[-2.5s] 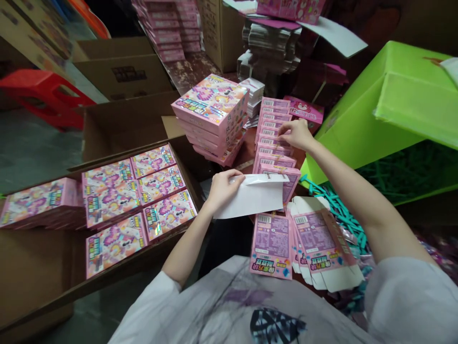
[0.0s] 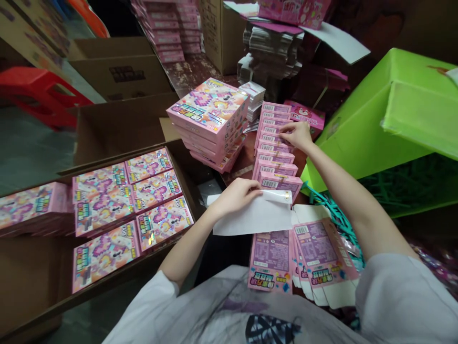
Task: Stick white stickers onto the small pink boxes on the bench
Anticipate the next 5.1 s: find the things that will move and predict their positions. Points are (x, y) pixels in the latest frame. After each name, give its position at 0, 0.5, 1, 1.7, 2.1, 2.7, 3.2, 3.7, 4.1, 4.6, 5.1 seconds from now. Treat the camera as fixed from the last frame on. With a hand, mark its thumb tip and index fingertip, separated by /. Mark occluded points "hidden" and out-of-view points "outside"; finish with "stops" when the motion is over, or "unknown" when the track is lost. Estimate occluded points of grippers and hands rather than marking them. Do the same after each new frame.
white sticker sheet: (253, 212) (250, 205) (248, 191) (244, 200) (242, 196) (245, 201) (266, 231) (245, 231) (261, 233) (279, 242) (269, 238)
left hand: (262, 192)/(262, 197) (262, 184)/(263, 187) (268, 186)/(268, 180) (255, 179)/(253, 185) (252, 178)/(251, 184) (254, 181)/(253, 188) (265, 235)/(277, 230) (250, 241)/(252, 245) (269, 251)/(263, 262) (244, 284)/(251, 242) (229, 215)/(226, 206)
right hand: (280, 133)/(279, 131) (280, 147)/(276, 147) (283, 182)/(279, 183) (284, 120)/(285, 119) (281, 127)/(280, 124) (277, 181)/(276, 149) (319, 230)/(307, 230) (297, 324)/(302, 268) (319, 268)/(316, 252) (316, 237)/(321, 240) (308, 234)/(305, 222)

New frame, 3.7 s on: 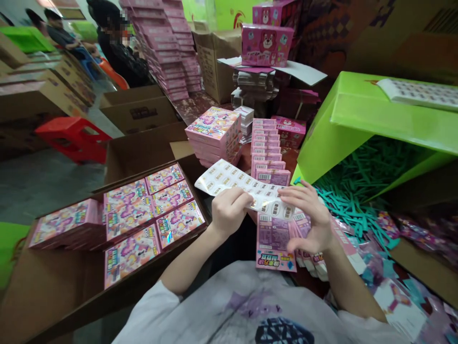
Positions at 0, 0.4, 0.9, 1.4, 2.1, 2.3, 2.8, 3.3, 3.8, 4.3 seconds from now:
white sticker sheet: (243, 187) (255, 192) (267, 195) (262, 198) (265, 205) (267, 201) (265, 201) (268, 204) (279, 214) (282, 212)
left hand: (247, 195)/(250, 203) (261, 201)/(258, 212) (246, 220)/(249, 199) (233, 183)/(231, 181) (234, 179)/(229, 194) (232, 182)/(236, 187) (233, 182)/(235, 184) (237, 182)/(238, 185) (253, 181)/(259, 187) (258, 178)/(258, 193)
right hand: (279, 234)/(278, 199) (292, 204)/(288, 193) (291, 190)/(295, 192) (288, 192)/(287, 188) (290, 199)/(293, 200) (291, 198)/(298, 201) (294, 201)/(294, 201) (293, 198)/(293, 200) (270, 186)/(270, 176) (262, 190)/(259, 193)

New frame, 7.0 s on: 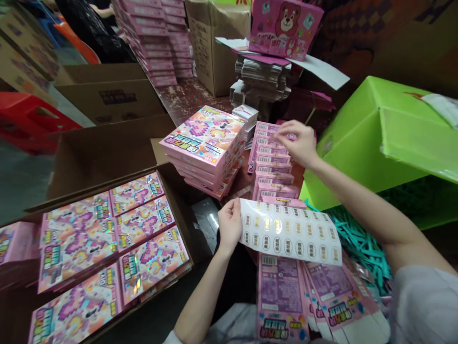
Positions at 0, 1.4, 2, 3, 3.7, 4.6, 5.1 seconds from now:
white sticker sheet: (288, 232) (280, 228) (285, 230) (287, 239) (373, 284) (374, 267) (374, 267)
row of small pink boxes: (273, 166) (273, 166) (273, 166) (273, 166) (273, 166) (269, 175) (268, 166)
left hand: (240, 198)/(246, 206) (233, 194)/(239, 198) (235, 194)/(240, 200) (231, 198)/(237, 204) (285, 252)/(285, 243) (270, 237)/(254, 201) (266, 217)/(251, 188)
right hand: (275, 137)/(272, 140) (262, 198)/(258, 197) (273, 120)/(277, 120) unknown

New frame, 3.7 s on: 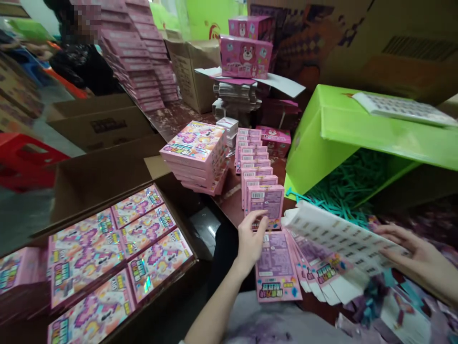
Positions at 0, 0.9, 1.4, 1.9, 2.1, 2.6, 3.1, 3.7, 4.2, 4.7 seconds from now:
white sticker sheet: (343, 239) (349, 230) stops
row of small pink boxes: (257, 174) (255, 172) (254, 165) (254, 163) (254, 163) (253, 163) (254, 166) (255, 168) (256, 169) (268, 166)
left hand: (265, 217)/(266, 213) (260, 221)/(244, 193) (256, 206)/(240, 183) (256, 202)/(241, 176) (254, 198)/(240, 174) (253, 203)/(241, 178) (252, 204)/(238, 186) (248, 202)/(237, 189) (257, 199)/(234, 186) (267, 194)/(247, 179)
right hand: (378, 247)/(372, 234) (265, 215)/(269, 199) (261, 202)/(269, 188) (258, 199)/(266, 182) (257, 198)/(262, 186) (257, 207)/(259, 193) (271, 136)/(268, 130) (254, 132)/(254, 132) (258, 134)/(256, 137) (274, 130)/(273, 133)

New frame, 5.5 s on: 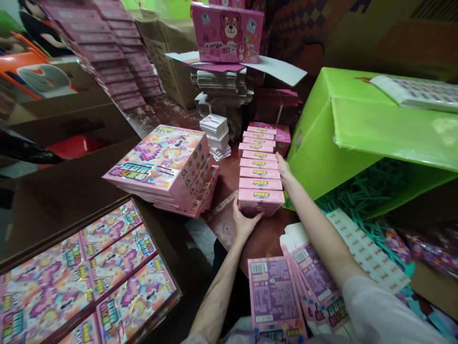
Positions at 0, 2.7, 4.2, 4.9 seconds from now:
left hand: (262, 212)/(238, 195) (250, 202)/(229, 187) (277, 138)/(250, 137) (276, 114)/(256, 113)
right hand: (275, 152)/(268, 158) (255, 204)/(263, 197) (253, 205)/(267, 190) (252, 205)/(272, 188)

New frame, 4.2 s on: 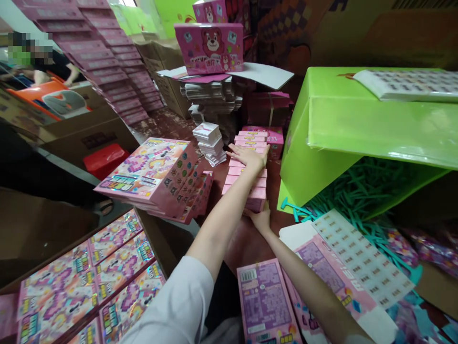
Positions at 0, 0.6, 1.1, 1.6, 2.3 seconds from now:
left hand: (264, 141)/(239, 142) (264, 117)/(247, 118) (253, 159)/(256, 152) (227, 225)/(248, 236) (226, 210)/(250, 216)
right hand: (245, 208)/(260, 193) (245, 209)/(264, 190) (245, 208)/(262, 192) (252, 210)/(269, 189) (240, 130)/(245, 124)

